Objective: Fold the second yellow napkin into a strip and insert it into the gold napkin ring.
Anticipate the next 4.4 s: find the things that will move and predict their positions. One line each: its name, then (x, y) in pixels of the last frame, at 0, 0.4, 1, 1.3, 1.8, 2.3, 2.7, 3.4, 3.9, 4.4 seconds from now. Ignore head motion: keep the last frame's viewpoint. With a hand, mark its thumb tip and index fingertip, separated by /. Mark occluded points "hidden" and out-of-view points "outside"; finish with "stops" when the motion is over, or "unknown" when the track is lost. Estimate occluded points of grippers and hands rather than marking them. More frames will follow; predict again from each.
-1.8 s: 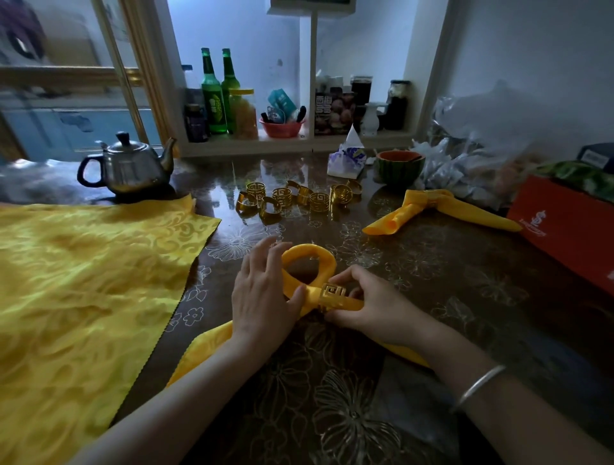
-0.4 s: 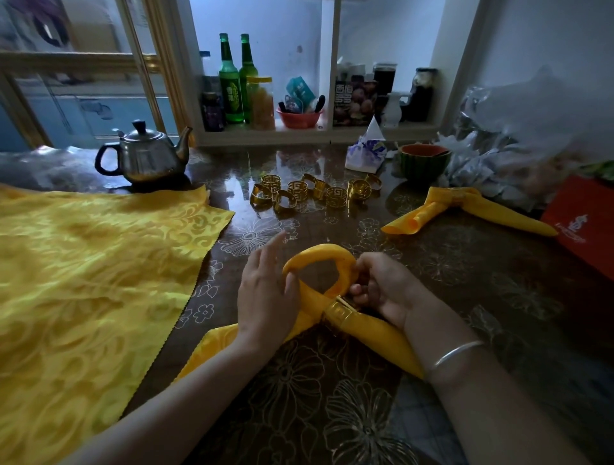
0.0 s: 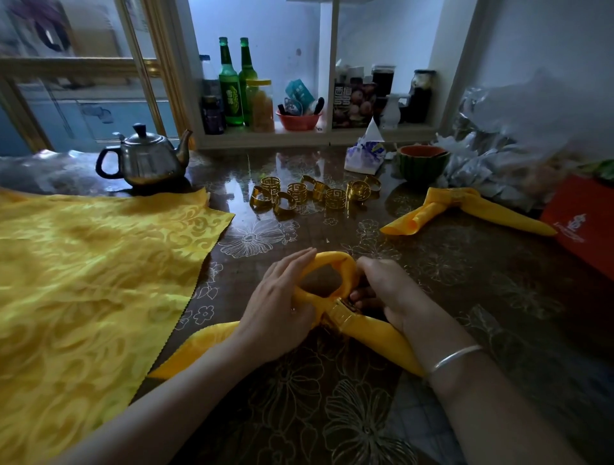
yellow cloth napkin: (319, 305) (317, 307) (339, 301) (340, 301) (337, 308) (320, 306) (307, 312) (323, 315) (350, 312) (347, 313)
gold napkin ring: (339, 314) (340, 321) (365, 307) (367, 305) (362, 312) (352, 307) (330, 313) (342, 312) (328, 308) (325, 308)
left hand: (308, 301)/(318, 247) (326, 318)/(316, 247) (334, 303)/(341, 272) (338, 307)/(345, 289) (334, 315)/(346, 290) (320, 330)/(321, 282) (315, 331)/(316, 296) (323, 312)/(311, 292) (346, 327)/(338, 286) (341, 333)/(317, 272)
right hand: (356, 267)/(347, 279) (347, 261)/(355, 257) (354, 314)/(367, 274) (357, 314)/(371, 276) (356, 329)/(349, 281) (351, 322)/(339, 282) (328, 327)/(314, 285) (359, 325)/(363, 289) (376, 319)/(353, 284) (356, 303)/(346, 277)

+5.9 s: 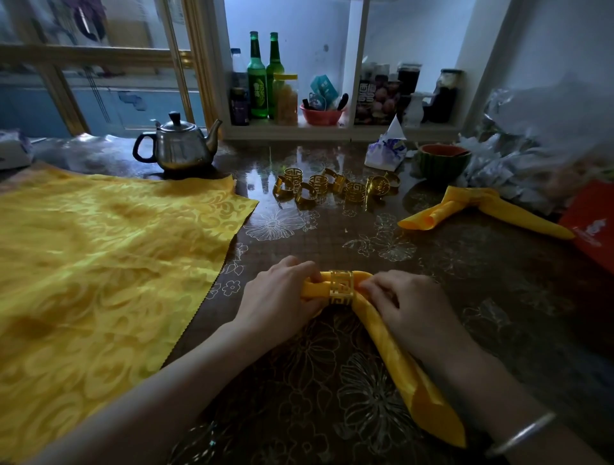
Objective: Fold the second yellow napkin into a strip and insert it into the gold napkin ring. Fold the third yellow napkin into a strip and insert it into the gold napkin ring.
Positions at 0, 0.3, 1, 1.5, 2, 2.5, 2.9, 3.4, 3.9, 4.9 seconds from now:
yellow cloth napkin: (359, 291) (359, 290) (371, 281) (467, 234) (482, 212) (473, 207) (460, 218) stops
gold napkin ring: (341, 288) (341, 284) (357, 274) (488, 233) (499, 209) (491, 203) stops
yellow cloth napkin: (107, 263) (107, 263) (107, 263) (107, 263) (107, 263) (107, 263) (107, 263) (107, 263) (12, 270) (41, 262)
left hand: (330, 296)/(323, 275) (330, 289)/(323, 277) (348, 276)/(339, 264) (467, 239)/(455, 213) (481, 219)/(483, 197) (464, 214)/(465, 186) (358, 239)/(369, 226) (133, 305)/(133, 296) (85, 382)/(83, 300) outside
right hand: (363, 285)/(357, 284) (360, 285)/(345, 277) (366, 267)/(369, 268) (496, 240)/(498, 233) (505, 217)/(505, 208) (506, 210)/(506, 200) (397, 225)/(388, 219) (178, 327)/(158, 313) (148, 279)/(158, 297) (208, 270)/(193, 252)

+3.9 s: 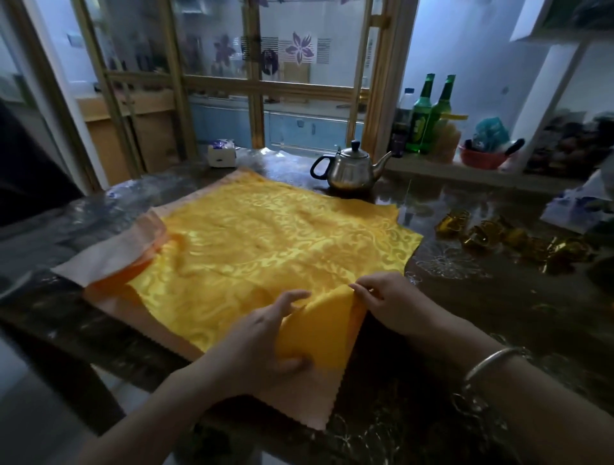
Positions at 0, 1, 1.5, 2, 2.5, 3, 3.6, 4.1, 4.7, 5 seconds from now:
yellow cloth napkin: (273, 251) (279, 249) (337, 301) (415, 307) (426, 310) (466, 349) (500, 373) (488, 363) (511, 374) (511, 374)
left hand: (311, 358)/(316, 289) (249, 275)/(255, 283) (318, 276)/(320, 285) (404, 224)/(402, 220) (395, 235)/(390, 230) (430, 267)/(427, 262) (474, 279)/(469, 275) (470, 270)/(463, 259) (493, 408)/(459, 333) (423, 360)/(386, 301)
right hand: (348, 284)/(360, 304) (384, 290)/(372, 269) (483, 330)/(481, 335) (529, 296)/(528, 296) (520, 307)/(546, 297) outside (582, 373)/(538, 314) (531, 363)/(518, 309) (525, 363)/(513, 311) (506, 356)/(513, 314)

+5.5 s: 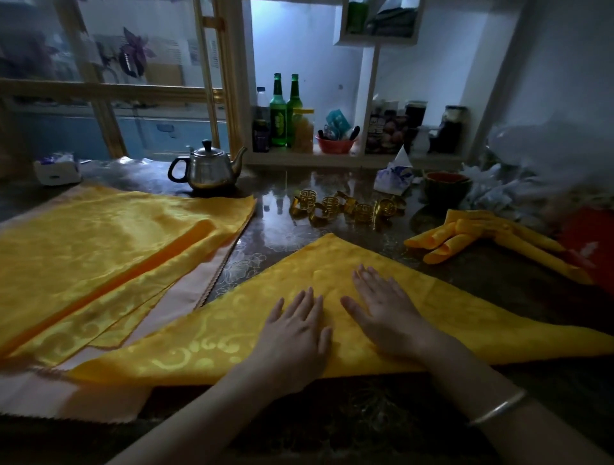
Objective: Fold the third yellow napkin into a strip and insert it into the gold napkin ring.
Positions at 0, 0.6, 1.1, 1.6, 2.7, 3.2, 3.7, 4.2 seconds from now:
yellow cloth napkin: (334, 312) (334, 312) (334, 323) (331, 318) (335, 319) (331, 320) (331, 325) (330, 326)
left hand: (331, 322)/(323, 285) (326, 298)/(318, 285) (314, 245)/(308, 238) (311, 247)/(309, 242) (307, 249)/(318, 248) (322, 248)/(320, 233) (316, 247)/(323, 246) (322, 243)/(322, 245)
right hand: (341, 297)/(352, 266) (407, 287)/(418, 263) (343, 252)/(347, 238) (342, 250)/(343, 245) (344, 239)/(341, 245) (331, 248)/(329, 243) (340, 246)/(332, 247) (335, 255)/(331, 247)

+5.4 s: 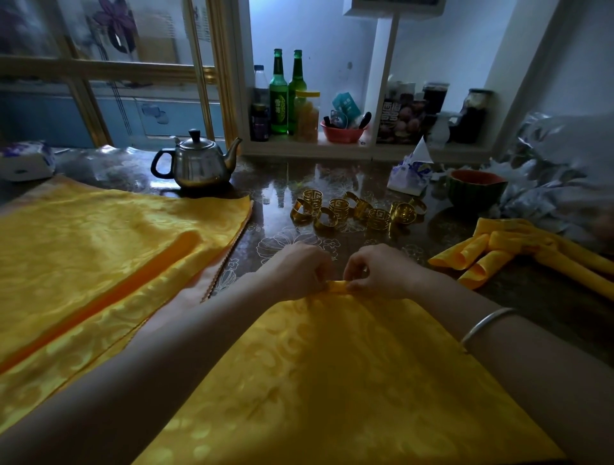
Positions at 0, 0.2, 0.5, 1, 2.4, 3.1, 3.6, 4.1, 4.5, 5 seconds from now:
yellow cloth napkin: (336, 374) (338, 373) (337, 373) (336, 372) (338, 377) (341, 385) (338, 385) (337, 392) (337, 394) (342, 404)
left hand: (330, 281)/(330, 275) (328, 281)/(335, 275) (331, 289)/(332, 287) (332, 289)/(332, 280) (324, 308)/(322, 301) (332, 328)/(328, 319) (318, 332)/(324, 319) (324, 345)/(321, 339) (317, 351)/(318, 339) (317, 373)/(315, 361)
right hand: (345, 285)/(343, 276) (347, 285)/(346, 279) (347, 292)/(347, 286) (353, 294)/(346, 287) (355, 312)/(350, 304) (358, 322)/(353, 313) (359, 332)/(353, 320) (363, 344)/(355, 330) (364, 357)/(359, 340) (372, 369)/(364, 355)

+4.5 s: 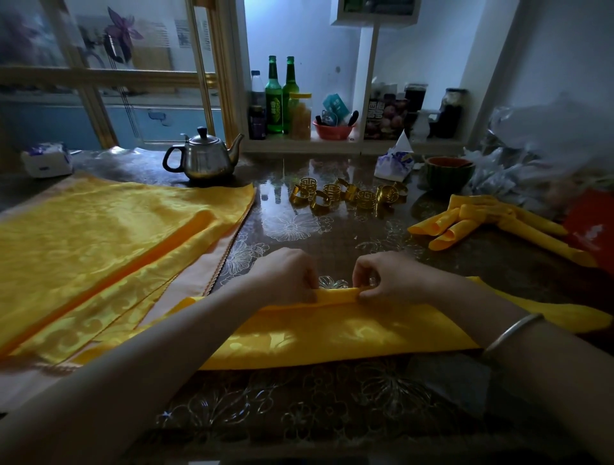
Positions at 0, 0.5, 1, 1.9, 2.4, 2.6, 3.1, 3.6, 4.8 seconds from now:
yellow cloth napkin: (334, 325) (338, 330) (341, 333) (350, 340) (346, 346) (350, 349) (350, 351) (341, 357) (328, 261)
left hand: (317, 293)/(317, 284) (318, 307)/(315, 298) (319, 306)/(324, 304) (327, 325)/(335, 313) (324, 346)/(323, 321) (325, 345)/(328, 325) (323, 359)/(322, 337) (285, 367)/(283, 349) (316, 238)/(314, 244)
right hand: (355, 296)/(350, 283) (361, 302)/(354, 294) (364, 311)/(359, 302) (367, 335)/(358, 320) (369, 335)/(362, 329) (378, 349)/(367, 332) (380, 362)/(376, 338) (402, 374)/(388, 350) (355, 232)/(350, 240)

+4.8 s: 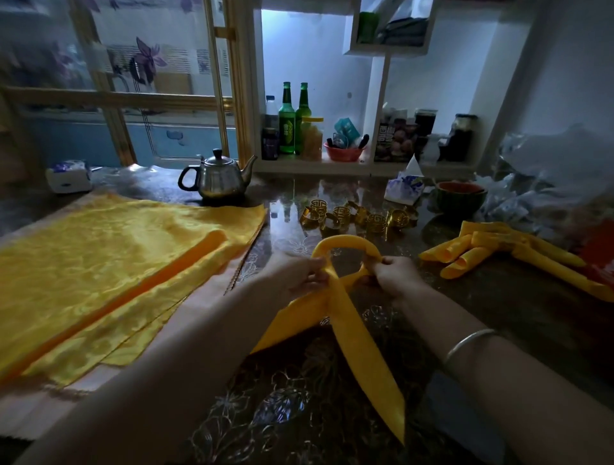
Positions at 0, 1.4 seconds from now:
left hand: (326, 262)/(324, 268) (340, 283)/(340, 282)
right hand: (364, 256)/(359, 265) (347, 299)/(346, 290)

